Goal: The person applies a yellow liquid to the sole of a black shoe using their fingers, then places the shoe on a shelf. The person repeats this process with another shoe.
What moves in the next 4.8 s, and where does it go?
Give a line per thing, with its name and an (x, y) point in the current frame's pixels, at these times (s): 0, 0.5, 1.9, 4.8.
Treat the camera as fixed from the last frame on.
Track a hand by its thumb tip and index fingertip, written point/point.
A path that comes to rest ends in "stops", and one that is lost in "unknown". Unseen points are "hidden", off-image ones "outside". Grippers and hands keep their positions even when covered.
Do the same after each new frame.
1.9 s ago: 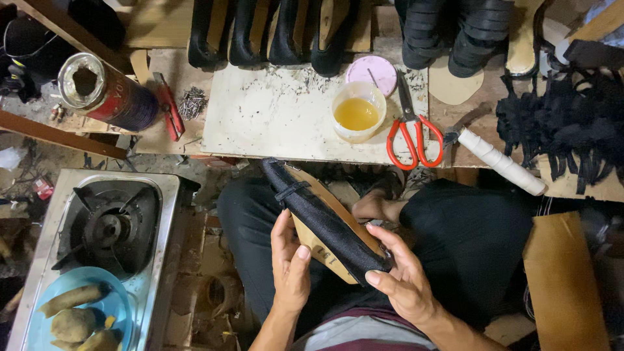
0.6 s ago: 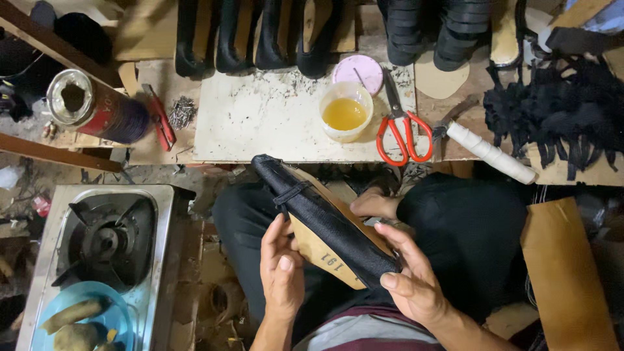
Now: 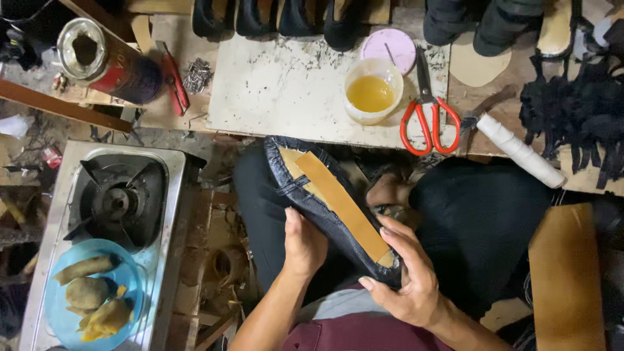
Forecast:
black shoe on wooden last: (333, 210) (333, 198) outside outside
left hand: (288, 210)/(315, 184) (286, 200)/(316, 172) (281, 170)/(281, 153) unknown
right hand: (366, 282)/(384, 231) (367, 272)/(393, 217) outside outside

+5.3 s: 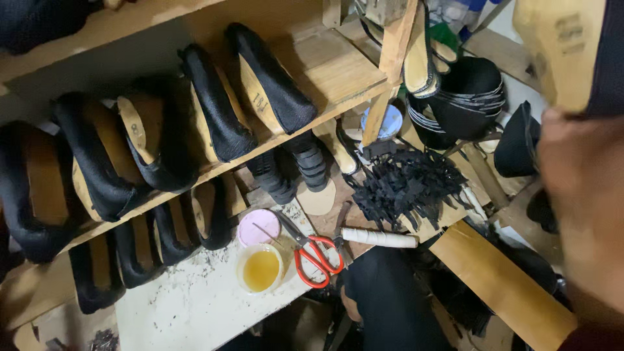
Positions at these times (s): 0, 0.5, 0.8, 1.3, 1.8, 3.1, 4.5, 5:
black shoe on wooden last: (575, 54) (551, 40) (440, 155) (299, 311) (275, 340) (243, 329) outside outside
right hand: (615, 79)/(576, 49) (571, 95)/(544, 72) (513, 194)/(486, 161) (374, 315)/(350, 272) (349, 337)/(321, 290) (353, 312)/(325, 264) unknown

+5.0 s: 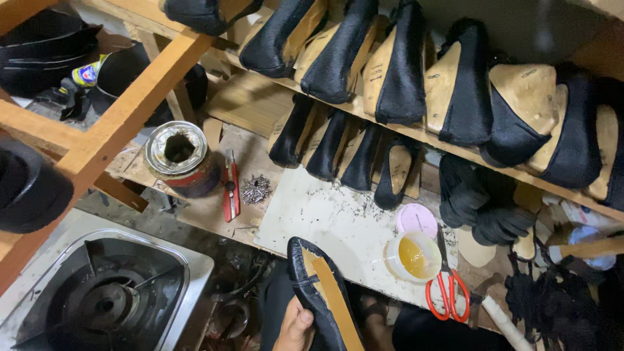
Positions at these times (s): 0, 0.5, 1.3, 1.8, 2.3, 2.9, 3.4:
black shoe on wooden last: (324, 295) (317, 293) (406, 292) outside outside stops
left hand: (305, 309)/(327, 282) (298, 294)/(314, 268) (375, 294)/(375, 262) (295, 271)/(288, 247) (294, 279)/(290, 258) (300, 284)/(295, 268) (290, 286)/(285, 270)

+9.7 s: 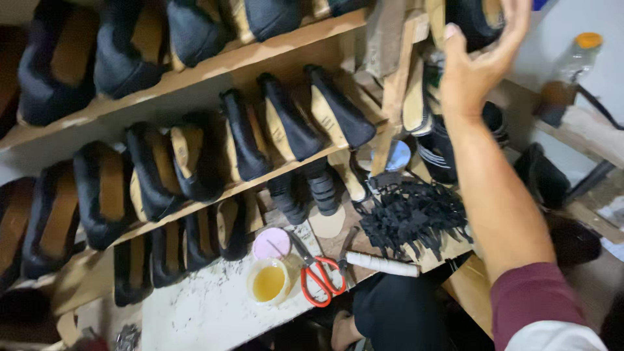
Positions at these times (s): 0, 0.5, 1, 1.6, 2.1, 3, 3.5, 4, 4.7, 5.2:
black shoe on wooden last: (470, 21) (439, 26) (471, 52) (321, 341) outside outside outside outside outside outside
right hand: (452, 34)/outside (441, 56)/(459, 31) (459, 94)/(505, 62) outside outside (290, 318)/(289, 281) (297, 298)/(306, 295) outside/(283, 343) (300, 335)/(285, 315) (289, 306)/(286, 273)

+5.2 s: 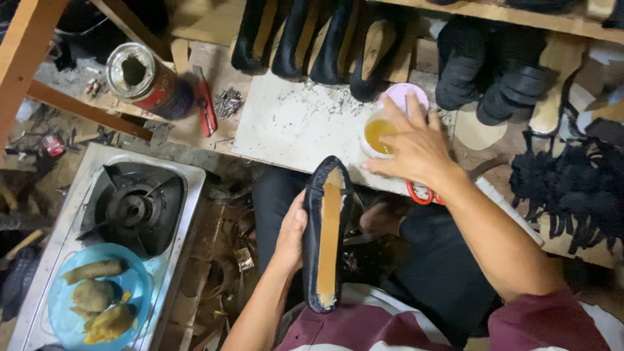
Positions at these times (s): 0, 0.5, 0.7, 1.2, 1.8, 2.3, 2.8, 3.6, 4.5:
black shoe on wooden last: (327, 234) (347, 237) (349, 235) (353, 229) (330, 215) (334, 197) (351, 193) (352, 204) (304, 224)
left hand: (299, 211)/(317, 187) (333, 209)/(341, 179) (335, 205)/(347, 178) (336, 197)/(346, 175) (302, 202)/(328, 186) (311, 194)/(323, 165) (331, 191)/(335, 161) (331, 190)/(344, 171) (272, 208)/(331, 197)
right hand: (368, 166)/(381, 137) (359, 224)/(348, 206) (364, 236)/(351, 224) (354, 255)/(346, 242) (362, 164)/(380, 143) (380, 155)/(387, 152) (352, 250)/(340, 228) (349, 295)/(338, 272) (377, 205)/(375, 162)

